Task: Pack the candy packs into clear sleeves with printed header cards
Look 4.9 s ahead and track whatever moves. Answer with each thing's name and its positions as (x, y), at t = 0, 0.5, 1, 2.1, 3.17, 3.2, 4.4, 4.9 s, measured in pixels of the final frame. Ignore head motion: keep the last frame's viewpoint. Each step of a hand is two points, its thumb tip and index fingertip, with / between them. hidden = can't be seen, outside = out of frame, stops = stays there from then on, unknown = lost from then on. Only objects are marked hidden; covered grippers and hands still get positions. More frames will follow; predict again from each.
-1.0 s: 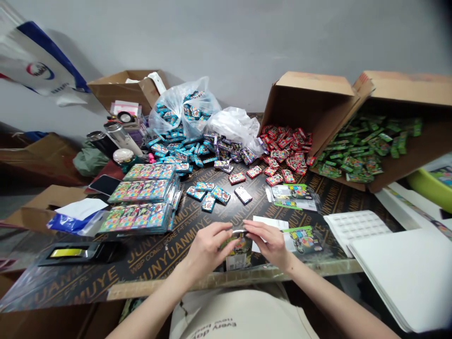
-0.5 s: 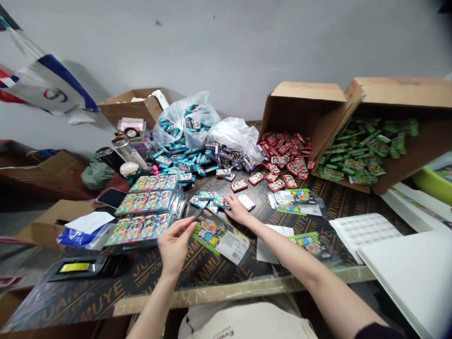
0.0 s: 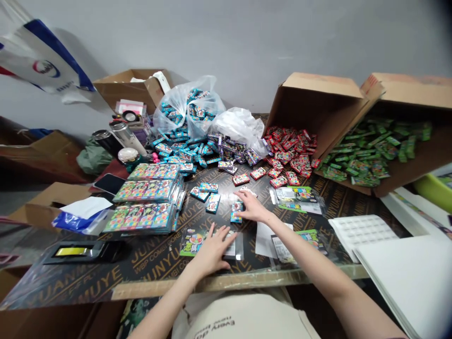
clear sleeve with printed card: (210, 245) (203, 241) (210, 236) (209, 233) (210, 236) (210, 236) hidden hidden
blue candy pack: (237, 211) (236, 228) hidden hidden hidden hidden hidden hidden
purple candy pack: (248, 193) (248, 193) (248, 193) (239, 226) hidden hidden hidden hidden
red candy pack: (241, 179) (241, 179) (241, 179) (241, 179) (235, 211) (236, 211) hidden hidden
left hand: (230, 269)/(239, 235) (227, 244)/(221, 210) (231, 239)/(221, 206) (222, 244)/(222, 210) (233, 210)/(233, 218) (234, 211)/(234, 219) unknown
right hand: (235, 217)/(234, 194) (240, 243)/(230, 213) (239, 226)/(238, 208) (243, 240)/(237, 212) (239, 219)/(239, 191) (240, 224)/(240, 192) (335, 150)/(353, 141) unknown

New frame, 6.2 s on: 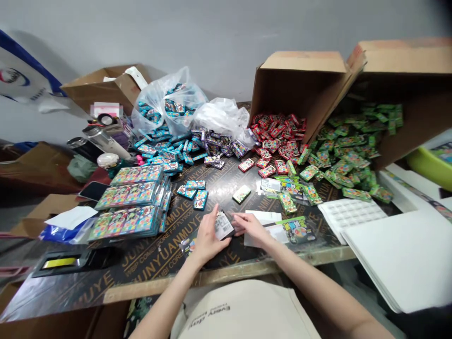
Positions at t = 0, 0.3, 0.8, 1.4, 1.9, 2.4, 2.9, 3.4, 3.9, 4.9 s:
clear sleeve with printed card: (208, 234) (205, 234) (195, 236) (215, 231) (217, 241) (219, 241) (225, 241) (226, 242) (223, 244) (222, 244)
green candy pack: (242, 194) (242, 194) (229, 217) hidden hidden hidden hidden hidden hidden hidden
left hand: (226, 237)/(219, 206) (223, 236)/(215, 206) (214, 240)/(208, 208) (206, 209)/(210, 206) (208, 209)/(213, 210) (216, 212)/(215, 208) (224, 218)/(226, 217) (222, 215)/(230, 215) (223, 215)/(230, 217) (223, 217)/(226, 212)
right hand: (235, 214)/(231, 214) (232, 213)/(232, 209) (232, 229)/(225, 207) (224, 194)/(226, 191) (228, 203)/(231, 191) (230, 207)/(228, 206) (242, 213)/(234, 210) (271, 214)/(271, 215) (269, 207)/(270, 209) (221, 207)/(224, 202)

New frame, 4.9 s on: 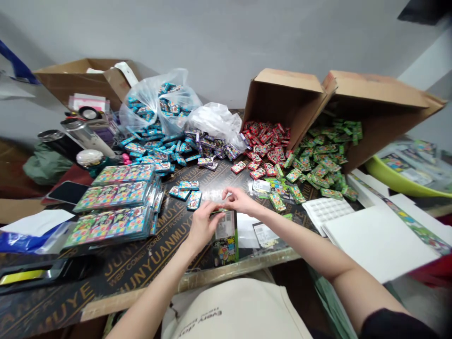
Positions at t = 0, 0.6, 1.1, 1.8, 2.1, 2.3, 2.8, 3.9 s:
clear sleeve with printed card: (225, 237) (209, 231) (203, 238) (211, 240) stops
left hand: (224, 213)/(226, 209) (211, 236)/(210, 209) (201, 224)/(200, 213) (216, 219)/(215, 216) (215, 214)/(213, 218) (214, 220)/(216, 221) (213, 223)/(217, 221) (201, 228)/(201, 228)
right hand: (221, 204)/(223, 200) (214, 231)/(205, 214) (265, 213)/(264, 212) (266, 216)/(265, 215) (265, 215)/(265, 216) (266, 217)/(265, 222) (226, 215)/(228, 197) (199, 220)/(206, 220)

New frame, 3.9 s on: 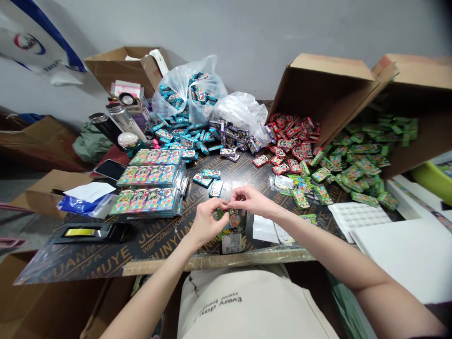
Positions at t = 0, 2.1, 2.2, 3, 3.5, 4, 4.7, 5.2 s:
clear sleeve with printed card: (232, 229) (137, 198) stops
clear sleeve with printed card: hidden (239, 209) (233, 201) (240, 230) (228, 202) (228, 223) (229, 211) (243, 215)
left hand: (228, 214)/(228, 214) (230, 190)/(250, 197) (228, 191)/(247, 195) (246, 227)/(248, 216) (235, 221)/(238, 214) (235, 238)/(237, 218) (226, 201)/(227, 211) (239, 212)/(239, 204)
right hand: (227, 205)/(233, 207) (261, 211)/(251, 207) (255, 223)/(243, 217) (252, 220)/(243, 201) unknown

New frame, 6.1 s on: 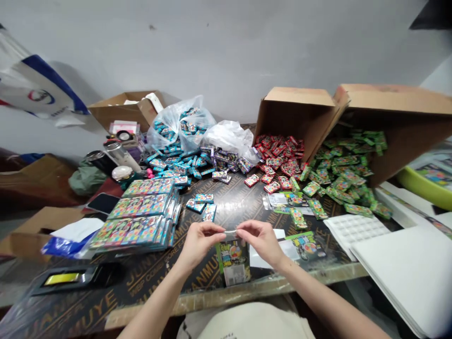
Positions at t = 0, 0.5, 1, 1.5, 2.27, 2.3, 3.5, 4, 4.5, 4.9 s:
clear sleeve with printed card: (234, 260) (229, 262) (230, 263) (212, 249) (192, 266) (192, 266) (207, 243) (206, 246) (205, 248) (209, 247)
blue candy pack: (209, 213) (209, 213) (209, 213) (209, 213) (221, 238) (222, 238) hidden hidden hidden hidden
purple candy pack: (220, 174) (220, 174) (220, 174) (220, 174) (220, 174) (220, 174) (220, 174) (220, 181) (230, 219) (239, 229)
purple candy pack: (226, 179) (226, 179) (226, 179) (226, 179) (226, 179) (226, 179) (226, 179) (226, 186) (232, 187) (232, 187)
left hand: (226, 235)/(227, 233) (221, 248)/(221, 247) (221, 248)/(226, 247) (193, 235)/(194, 232) (218, 235)/(216, 244) (218, 235)/(217, 244) (215, 255)/(215, 221) (217, 257)/(217, 227) (232, 217)/(232, 223) (220, 260)/(220, 223)
right hand: (239, 232)/(236, 231) (238, 248)/(235, 232) (238, 240)/(235, 240) (222, 222)/(219, 206) (225, 246)/(225, 219) (225, 251)/(225, 220) (231, 214)/(230, 200) (226, 186)/(223, 178) (237, 231)/(230, 199) (244, 242)/(236, 216)

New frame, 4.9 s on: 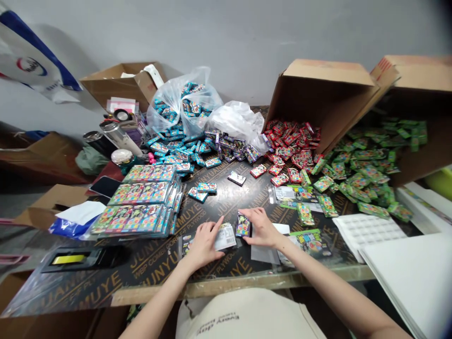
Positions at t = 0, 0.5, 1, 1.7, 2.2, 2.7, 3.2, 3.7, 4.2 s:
clear sleeve with printed card: (210, 241) (213, 236) (214, 229) (208, 235) (215, 233) (219, 228) (210, 234) stops
red candy pack: (258, 170) (258, 170) (259, 168) (237, 219) (241, 227) hidden hidden hidden hidden
green candy pack: (305, 214) (305, 214) (305, 214) (305, 214) (305, 214) (305, 214) (270, 232) (240, 225) (245, 220)
left hand: (221, 253)/(222, 217) (221, 247)/(221, 213) (222, 240)/(223, 210) (238, 217)/(236, 216) (224, 244)/(222, 211) (229, 235)/(225, 206) (263, 239)/(257, 222) (239, 233)/(238, 231) (218, 246)/(216, 212)
right hand: (248, 238)/(240, 211) (246, 245)/(239, 212) (246, 187)/(250, 172) (244, 234)/(238, 202) (247, 240)/(242, 210) (269, 225)/(269, 200) (274, 224)/(269, 226) (247, 242)/(244, 213) (249, 236)/(243, 209)

